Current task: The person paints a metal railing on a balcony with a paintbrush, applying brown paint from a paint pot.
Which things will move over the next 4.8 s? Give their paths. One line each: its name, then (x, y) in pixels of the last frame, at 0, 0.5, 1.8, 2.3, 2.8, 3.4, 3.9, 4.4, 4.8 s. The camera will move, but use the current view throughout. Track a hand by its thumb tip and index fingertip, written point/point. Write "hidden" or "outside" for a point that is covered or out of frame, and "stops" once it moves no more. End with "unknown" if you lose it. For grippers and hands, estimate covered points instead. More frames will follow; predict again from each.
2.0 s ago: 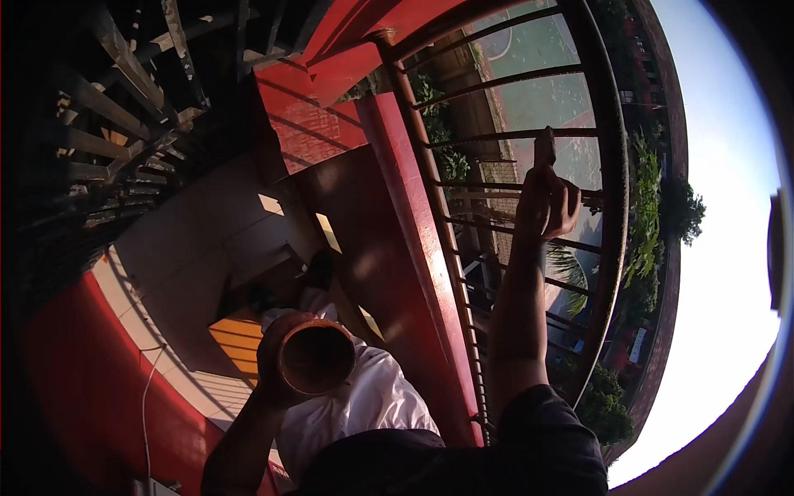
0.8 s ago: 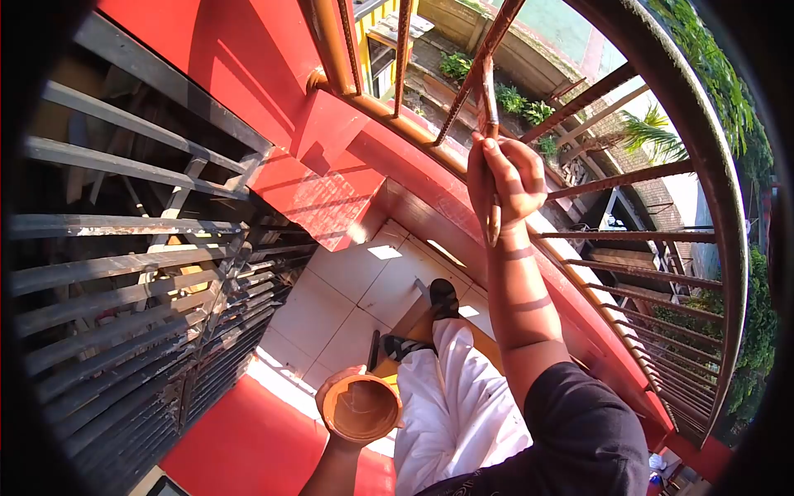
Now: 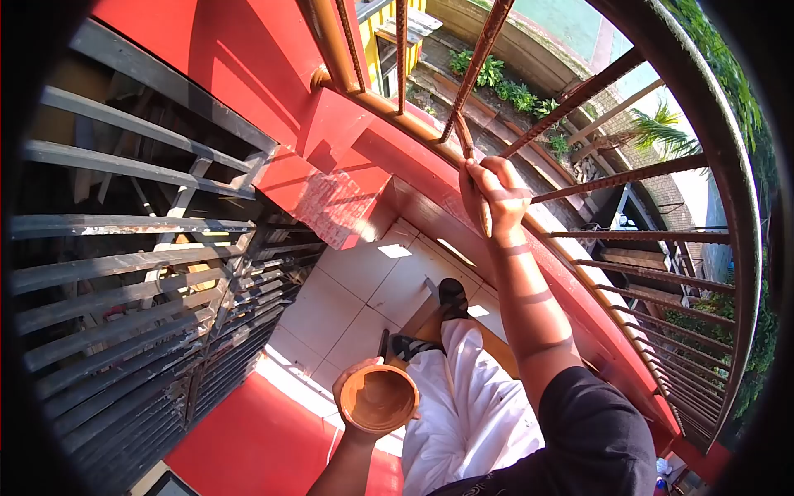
brown paint cup: (377, 398) (402, 328) (386, 334) (384, 331) (388, 303) (380, 307) (380, 300) (368, 309) (370, 322)
flat paintbrush: (473, 167) (468, 171) (458, 171) (477, 204) (415, 299) (434, 289) (454, 278) (461, 161) (450, 173)
left hand: (422, 418)/(354, 369) (454, 361)/(371, 289) (426, 362)/(361, 309) (424, 353)/(361, 307) (407, 305)/(365, 282) (395, 308)/(353, 291) (391, 299)/(351, 282) (404, 313)/(338, 293) (405, 329)/(341, 308)
right hand: (466, 164)/(470, 165) (460, 169)/(463, 164) (450, 163)/(454, 166) (469, 192)/(478, 196) (405, 298)/(414, 292) (427, 286)/(435, 283) (448, 270)/(460, 267) (453, 155)/(456, 156) (444, 168)/(444, 169)

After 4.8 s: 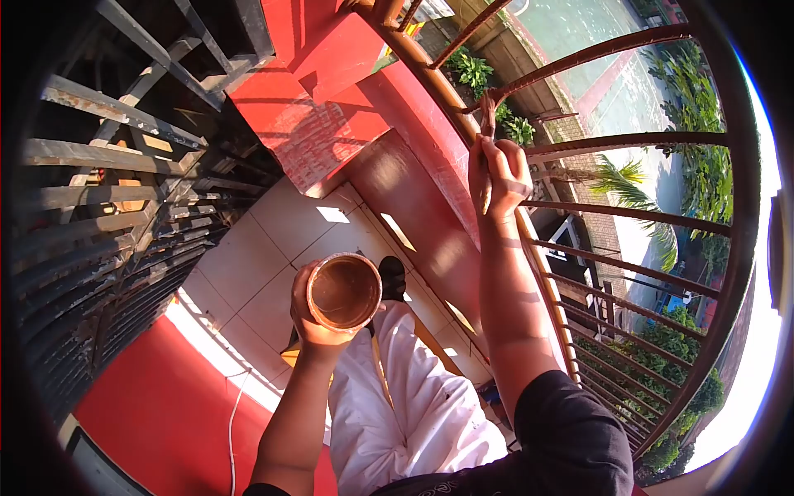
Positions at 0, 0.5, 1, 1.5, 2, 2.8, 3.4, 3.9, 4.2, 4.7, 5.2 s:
brown paint cup: (344, 291) (346, 302) (344, 306) (340, 306) (343, 313) (337, 314) (336, 319) (330, 326) (319, 335) (314, 337) (330, 331)
flat paintbrush: (486, 146) (483, 150) (478, 141) (465, 160) (467, 150) (468, 149) (472, 135) (448, 74) (445, 71) (429, 128) (501, 138)
left hand: (380, 308)/(313, 267) (381, 318)/(315, 276) (378, 322)/(315, 280) (374, 321)/(320, 282) (371, 328)/(324, 286) (362, 327)/(315, 288) (362, 329)/(316, 294) (357, 332)/(311, 299) (352, 342)/(294, 309) (345, 340)/(288, 310) (357, 341)/(306, 303)
right hand: (480, 139)/(484, 139) (478, 142)/(479, 142) (474, 135)/(478, 138) (458, 163)/(457, 152) (463, 163)/(460, 153) (466, 160)/(461, 144) (473, 143)/(468, 137) (434, 75)/(444, 71) (443, 70)/(451, 61) (427, 135)/(422, 124) (497, 158)/(489, 138)

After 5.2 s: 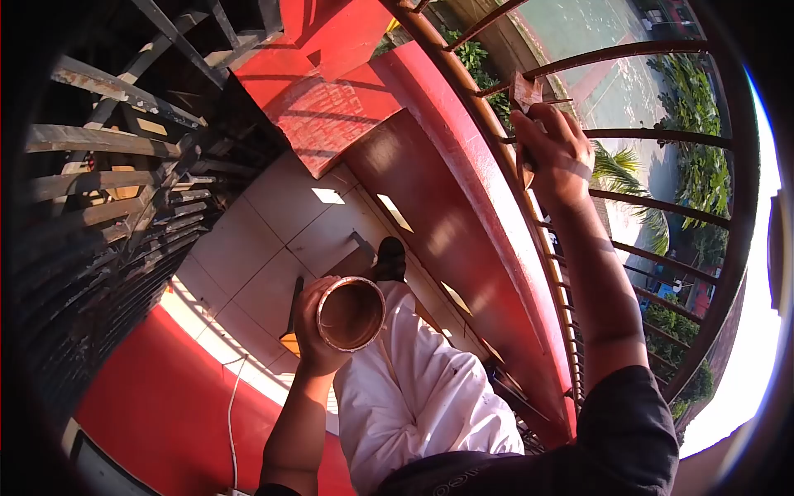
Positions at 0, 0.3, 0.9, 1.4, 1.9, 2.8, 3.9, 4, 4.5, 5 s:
brown paint cup: (350, 314) (373, 316) (372, 329) (371, 328) (393, 326) (394, 340) hidden hidden hidden hidden
flat paintbrush: (526, 124) (485, 125) (638, 129) (508, 140) (493, 132) (502, 129) (706, 90) (675, 79) (541, 85) (540, 89)
left hand: (376, 324)/(326, 285) (400, 327)/(357, 287) (401, 338)/(352, 304) (400, 344)/(346, 295) (415, 343)/(377, 294) (415, 352)/(385, 309) unknown
right hand: (521, 143)/(515, 123) (489, 138)/(481, 124) (633, 118)/(640, 107) (503, 146)/(502, 131) (487, 144)/(488, 132) (498, 132)/(502, 123) (708, 83)/(700, 78) (677, 77)/(668, 70) (543, 90)/(541, 84) (542, 96)/(540, 87)

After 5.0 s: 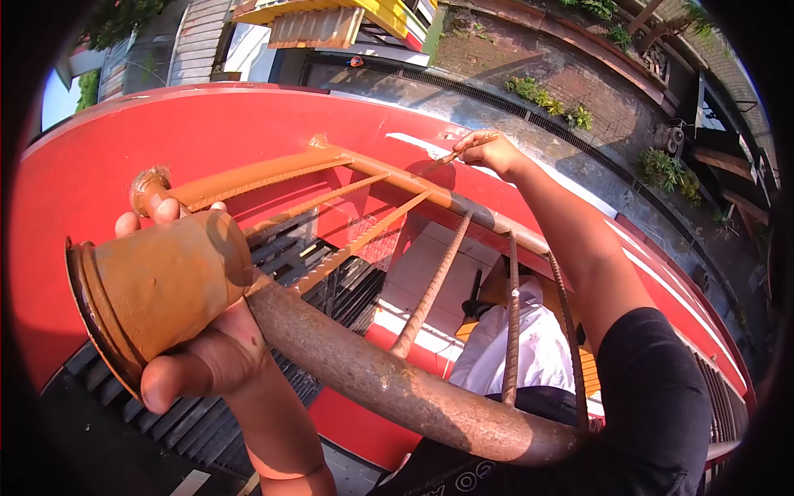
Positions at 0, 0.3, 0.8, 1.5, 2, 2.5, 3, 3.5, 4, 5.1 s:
flat paintbrush: (457, 153) (503, 173) (504, 171) (493, 171) (451, 172) (465, 172) (443, 153) (370, 161) (428, 175) (456, 169)
right hand: (463, 158)/(458, 149) (508, 175)/(502, 167) (514, 176)/(505, 167) (500, 178)/(492, 169) (452, 169)/(454, 165) (466, 166)/(470, 165) (458, 141)/(458, 138) (383, 154)/(376, 137) (436, 167)/(429, 158) (458, 162)/(460, 162)

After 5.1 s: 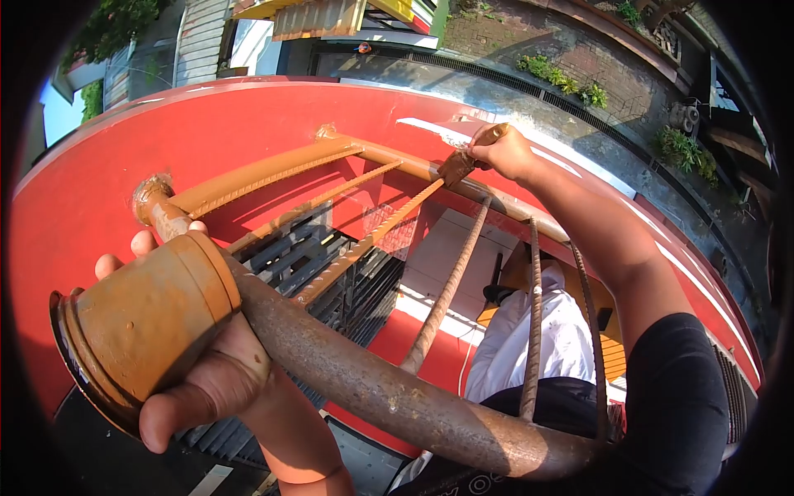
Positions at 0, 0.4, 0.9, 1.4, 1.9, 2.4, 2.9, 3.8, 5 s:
brown paint cup: (146, 322) (146, 323) (146, 322) (145, 321) (147, 320) (145, 323) (143, 321) (144, 321) outside
flat paintbrush: (471, 155) (475, 151) (478, 146) (483, 147) (505, 158) (529, 151) (515, 160) (503, 139) hidden
left hand: (140, 440)/(101, 259) (140, 442)/(103, 261) (141, 445)/(101, 263) (139, 438)/(107, 256) (139, 439)/(103, 257) (138, 446)/(102, 259) (140, 444)/(102, 263) (140, 441)/(101, 259) outside
right hand: (473, 147)/(475, 147) (474, 148)/(476, 151) (480, 138)/(484, 141) (483, 141)/(487, 142) (502, 157)/(505, 154) (527, 146)/(530, 148) (514, 154)/(516, 154) (501, 134)/(503, 133) unknown

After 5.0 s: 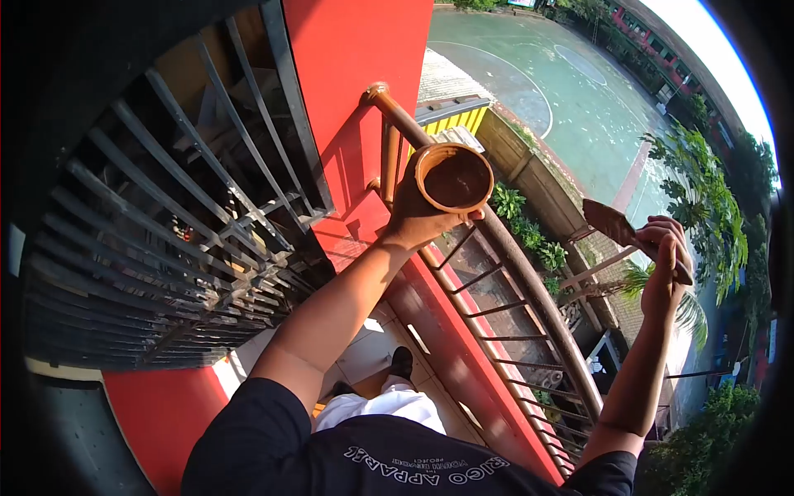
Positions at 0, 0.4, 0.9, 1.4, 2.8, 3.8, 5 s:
brown paint cup: (453, 179) (268, 377) (227, 425) (217, 425) (217, 449) (227, 448) (250, 433)
flat paintbrush: (635, 238) (433, 260) (237, 338) (183, 446) (185, 467) (199, 456) (330, 414)
left hand: (484, 214)/(460, 157) (300, 405)/(253, 350) (255, 438)/(207, 409) (246, 439)/(195, 408) (243, 459)/(194, 435) (249, 457)/(203, 434) (280, 454)/(232, 414)
right hand: (667, 231)/(642, 236) (399, 273)/(415, 187) (217, 308)/(236, 324) (191, 456)/(174, 440) (180, 464)/(184, 459) (192, 449)/(197, 448) (328, 397)/(338, 404)

